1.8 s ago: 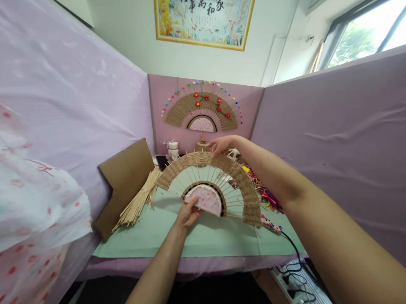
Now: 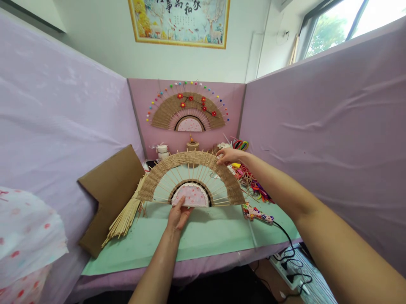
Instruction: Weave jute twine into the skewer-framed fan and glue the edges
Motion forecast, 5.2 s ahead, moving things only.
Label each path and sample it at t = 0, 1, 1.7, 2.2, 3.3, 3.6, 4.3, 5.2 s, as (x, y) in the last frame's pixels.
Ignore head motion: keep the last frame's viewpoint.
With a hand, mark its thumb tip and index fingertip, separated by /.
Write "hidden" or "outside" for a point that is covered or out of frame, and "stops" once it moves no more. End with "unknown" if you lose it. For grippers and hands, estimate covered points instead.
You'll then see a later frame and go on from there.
woven jute fan with skewer ribs and pink center: (191, 178) (182, 178) (178, 179) (182, 176) (189, 176) (192, 176) stops
right hand: (215, 163)/(214, 157) (185, 169)/(184, 172) (175, 160)/(178, 168) (175, 172)/(173, 162) (238, 184)/(242, 181) (235, 182)/(238, 176) (237, 178)/(238, 171) (237, 186)/(239, 177)

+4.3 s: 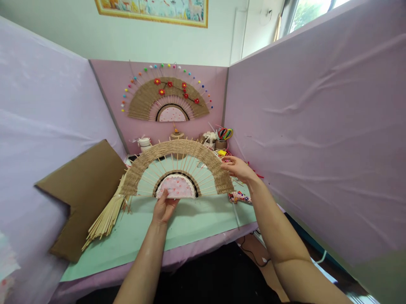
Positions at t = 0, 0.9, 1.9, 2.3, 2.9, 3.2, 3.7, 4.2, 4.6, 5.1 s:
woven jute fan with skewer ribs and pink center: (176, 169) (176, 169) (179, 172) (178, 172) (172, 179) (175, 188) (183, 195) (182, 195) stops
colorful patterned hot glue gun: (239, 197) (239, 197) (239, 197) (239, 197) (235, 195) (249, 195) (254, 198) stops
left hand: (167, 189)/(168, 182) (167, 189)/(166, 181) (171, 191)/(170, 185) (170, 190)/(169, 183) (167, 191)/(165, 186) (172, 198)/(170, 194) (175, 210)/(182, 210) (177, 189)/(173, 181) (176, 190)/(171, 185) (155, 202)/(152, 193)
right hand: (219, 166)/(221, 160) (220, 174)/(222, 165) (218, 167)/(221, 158) (221, 158)/(224, 153) (241, 202)/(234, 190) (255, 199)/(248, 191) (244, 193)/(238, 181) (188, 190)/(188, 176) (190, 193)/(191, 180) (203, 196)/(205, 181)

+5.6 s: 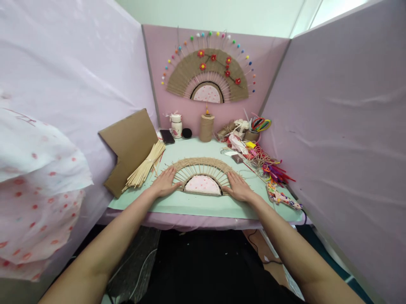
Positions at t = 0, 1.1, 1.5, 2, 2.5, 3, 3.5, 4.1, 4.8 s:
woven jute fan with skewer ribs and pink center: (202, 174) (202, 174) (201, 172) (203, 173) (204, 172) (203, 172) (189, 162) (189, 163) (201, 170)
left hand: (182, 181)/(179, 171) (197, 165)/(193, 156) (196, 163)/(192, 155) (183, 180)/(177, 168) (185, 199)/(184, 194) (191, 187)/(188, 182) (181, 184)/(179, 175) (180, 184)/(179, 175) (191, 181)/(191, 176)
right hand: (221, 184)/(227, 172) (206, 165)/(209, 155) (205, 165)/(207, 156) (223, 185)/(227, 172) (226, 192)/(224, 182) (215, 193)/(210, 182) (247, 176)/(245, 168) (262, 173)/(260, 177) (263, 170)/(254, 177)

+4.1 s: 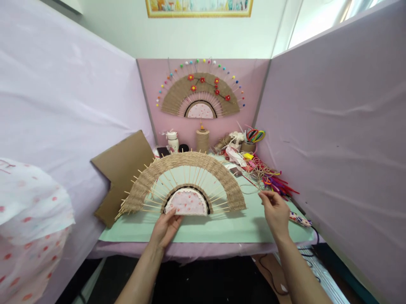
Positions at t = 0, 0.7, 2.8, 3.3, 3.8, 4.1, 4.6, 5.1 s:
woven jute fan with skewer ribs and pink center: (186, 183) (199, 189) (199, 193) stops
small clear plastic bag with brown contents: (235, 171) (235, 171) (235, 171) (235, 171) (235, 171) (234, 168) (221, 176) (209, 177)
left hand: (177, 207)/(175, 197) (188, 203)/(188, 197) (236, 196)/(245, 201) (233, 196)/(241, 201) (236, 191)/(240, 194) (235, 191)/(239, 194) (219, 170)/(219, 170) (207, 178)/(209, 171)
right hand: (262, 191)/(260, 194) (262, 187)/(254, 195) (218, 145)/(218, 142) (217, 145)/(216, 142) (233, 162)/(237, 160) (231, 169)/(234, 168) (219, 180)/(222, 173) (212, 172)/(207, 172)

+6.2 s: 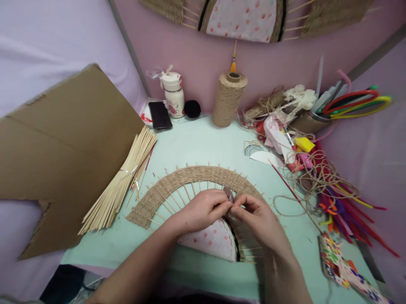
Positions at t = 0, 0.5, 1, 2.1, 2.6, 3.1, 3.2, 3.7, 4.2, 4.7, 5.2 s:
small clear plastic bag with brown contents: (228, 196) (236, 213) (232, 196) (230, 194) (228, 194) (229, 195) (228, 194) (231, 198) stops
left hand: (230, 203)/(222, 214) (231, 201)/(217, 213) (228, 199)/(217, 206) (223, 195)/(231, 180) (222, 196)/(231, 181) (221, 197)/(231, 184) (219, 196)/(230, 183) (221, 197)/(237, 185) (219, 197)/(235, 187) (219, 196)/(232, 190) (218, 196)/(226, 199)
right hand: (230, 205)/(235, 211) (237, 202)/(237, 207) (242, 198)/(240, 203) (237, 196)/(237, 198) (237, 199)/(237, 198) (239, 204)/(234, 204) (241, 203)/(234, 201) (239, 201)/(235, 194) (235, 202)/(233, 197) (234, 200)/(229, 193) (230, 200)/(228, 195)

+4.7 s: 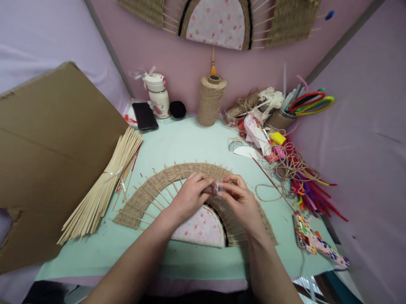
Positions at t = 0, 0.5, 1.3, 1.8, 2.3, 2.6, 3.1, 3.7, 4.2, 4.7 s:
small clear plastic bag with brown contents: (214, 188) (213, 188) (213, 189) (218, 191) (214, 186) (219, 182) (217, 183) (215, 185) (213, 185) (205, 178)
left hand: (206, 189)/(218, 182) (206, 189)/(212, 191) (205, 191)/(209, 195) (211, 191)/(211, 195) (217, 192)/(211, 190) (213, 186)/(219, 177) (209, 188)/(219, 177) (208, 191)/(217, 183) (207, 189)/(215, 183) (203, 182)/(208, 174)
right hand: (219, 190)/(215, 185) (216, 191)/(214, 186) (213, 193)/(210, 189) (220, 195)/(219, 194) (233, 185)/(234, 185) (232, 186)/(232, 184) (228, 185)/(221, 178) (221, 188)/(217, 181) (221, 189)/(217, 183) (264, 189)/(262, 194)

